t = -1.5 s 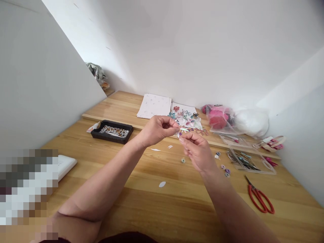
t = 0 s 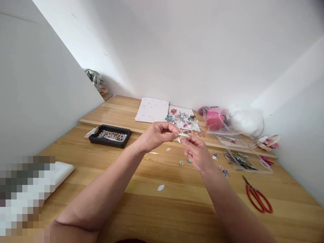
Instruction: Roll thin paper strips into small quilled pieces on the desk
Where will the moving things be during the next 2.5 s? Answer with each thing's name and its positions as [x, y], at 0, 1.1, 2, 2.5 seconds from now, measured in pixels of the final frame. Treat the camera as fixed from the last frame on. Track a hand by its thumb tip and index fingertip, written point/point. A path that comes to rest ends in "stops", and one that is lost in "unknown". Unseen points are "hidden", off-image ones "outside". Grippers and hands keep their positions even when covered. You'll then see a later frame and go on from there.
small green and white paper strip piece: [182, 136] [175, 192] outside [169, 228]
left hand: [180, 136]/[177, 136] [174, 193]/[168, 189] outside outside/[163, 234]
right hand: [181, 140]/[182, 143] [200, 186]/[197, 181] outside/[168, 223] [172, 235]/[173, 237]

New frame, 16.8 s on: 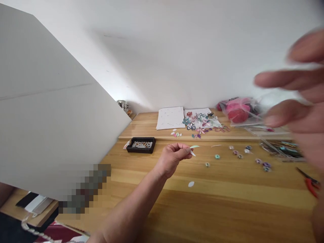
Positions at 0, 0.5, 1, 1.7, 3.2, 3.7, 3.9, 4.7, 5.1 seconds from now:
small green and white paper strip piece: [193, 149] [185, 134] [180, 132] [180, 132] [185, 136] stops
left hand: [193, 148]/[189, 151] [183, 133]/[182, 136] [179, 132]/[177, 135] [178, 131]/[176, 134] [184, 136]/[183, 139] stops

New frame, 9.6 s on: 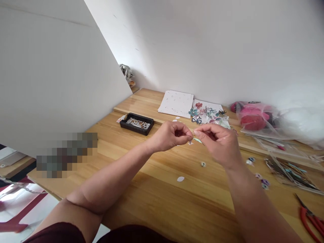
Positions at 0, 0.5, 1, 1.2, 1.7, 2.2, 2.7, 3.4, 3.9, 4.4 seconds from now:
small green and white paper strip piece: [196, 140] [189, 125] [194, 137] [196, 138] [187, 123] [196, 139] [190, 125] [197, 139] [189, 125] [195, 139]
left hand: [193, 138]/[190, 138] [187, 124]/[184, 126] [190, 135]/[187, 136] [194, 136]/[190, 136] [185, 123]/[182, 124] [194, 138]/[190, 138] [188, 124]/[184, 125] [194, 136]/[190, 137] [186, 123]/[183, 125] [190, 137]/[190, 138]
right hand: [195, 131]/[195, 133] [188, 131]/[190, 136] [197, 131]/[195, 132] [195, 130]/[195, 131] [188, 133]/[188, 137] [197, 129]/[197, 131] [189, 131]/[190, 133] [196, 129]/[197, 131] [188, 132]/[188, 135] [196, 132]/[196, 134]

